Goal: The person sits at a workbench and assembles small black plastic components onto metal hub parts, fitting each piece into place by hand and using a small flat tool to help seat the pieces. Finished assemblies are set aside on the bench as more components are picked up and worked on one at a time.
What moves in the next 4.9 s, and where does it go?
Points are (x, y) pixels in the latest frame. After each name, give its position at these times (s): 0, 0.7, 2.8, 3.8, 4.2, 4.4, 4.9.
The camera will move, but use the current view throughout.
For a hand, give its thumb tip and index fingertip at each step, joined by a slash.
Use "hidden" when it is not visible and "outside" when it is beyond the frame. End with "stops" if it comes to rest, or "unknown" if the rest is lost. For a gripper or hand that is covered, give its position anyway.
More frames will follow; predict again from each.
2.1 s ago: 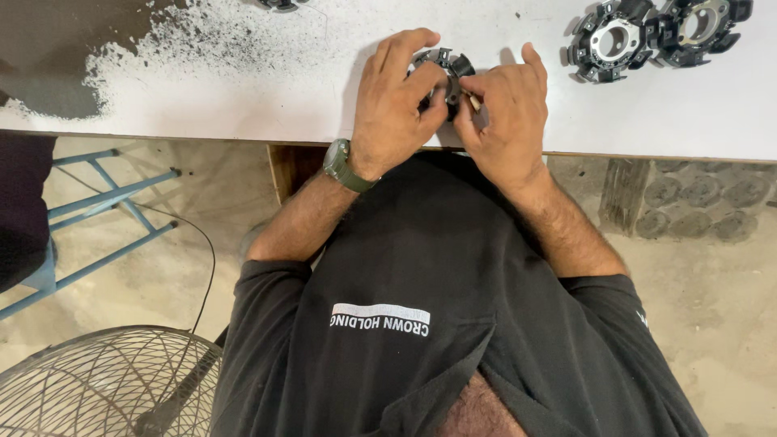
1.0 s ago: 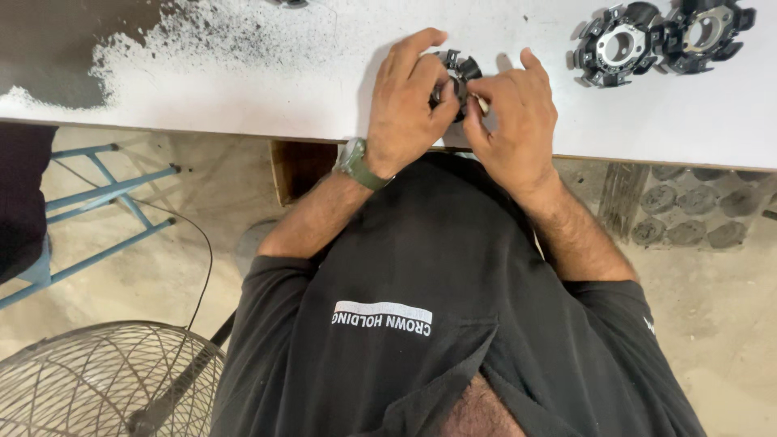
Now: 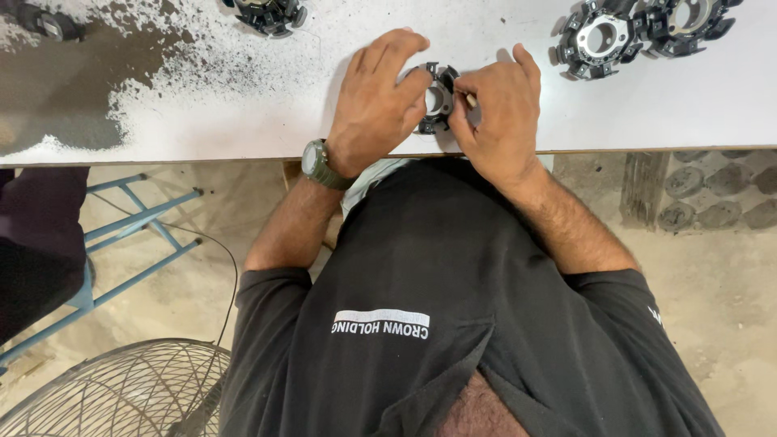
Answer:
black plastic and metal hub assembly: (429, 98) (436, 103) (604, 38) stops
black plastic and metal hub assembly: (267, 11) (267, 11) hidden (430, 95) stops
small flat tool with pale handle: (470, 101) (467, 113) (512, 83) (466, 113) stops
right hand: (461, 97)/(462, 88) (457, 107)/(458, 99) (518, 89)/(527, 77) (459, 107)/(461, 97) stops

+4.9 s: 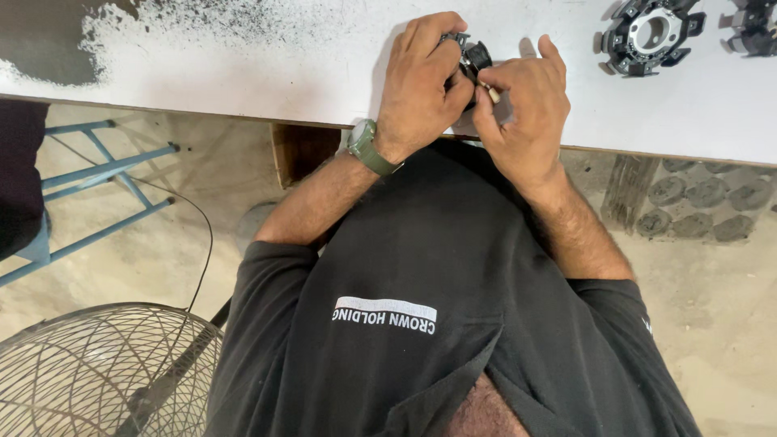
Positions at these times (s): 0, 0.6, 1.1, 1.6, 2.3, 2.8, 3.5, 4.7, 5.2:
black plastic and metal hub assembly: (458, 70) (461, 68) (461, 70) (457, 70) (464, 70) (465, 70) (466, 75) (573, 15) (594, 4)
black plastic and metal hub assembly: hidden hidden outside outside outside outside outside hidden (425, 74)
small flat tool with pale handle: (490, 92) (495, 87) (501, 85) (498, 80) (503, 74) (501, 70) (488, 93) (592, 15) (545, 65)
left hand: (455, 73)/(453, 66) (461, 65)/(457, 60) (462, 74)/(455, 48) (456, 72)/(447, 46) (443, 54)/(447, 41) (439, 66)/(445, 58) (441, 70)/(443, 59) unknown
right hand: (483, 88)/(487, 78) (494, 83)/(491, 75) (493, 79)/(500, 70) (487, 78)/(494, 69) (490, 72)/(496, 62) (489, 68)/(494, 62) (478, 86)/(483, 77) (584, 33)/(586, 24) (542, 64)/(554, 56)

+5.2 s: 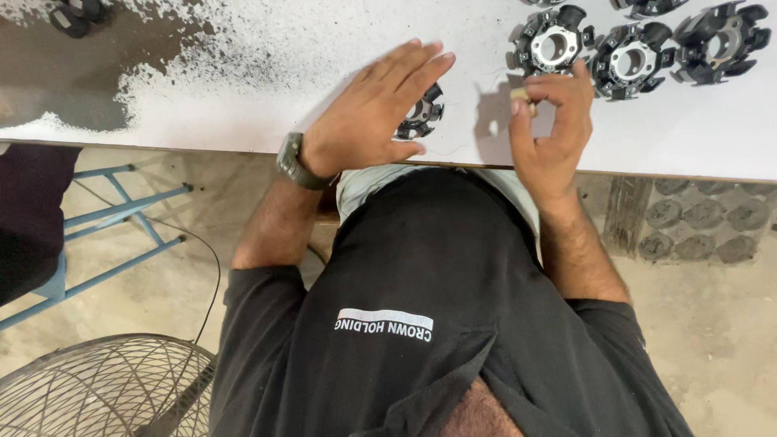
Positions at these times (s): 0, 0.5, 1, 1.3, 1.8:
small flat tool with pale handle: (522, 98) (449, 114) stops
left hand: (418, 140)/(440, 64) (419, 105)/(415, 95) (417, 106)/(415, 96) stops
right hand: (520, 98)/(529, 91) (444, 114)/(448, 103) stops

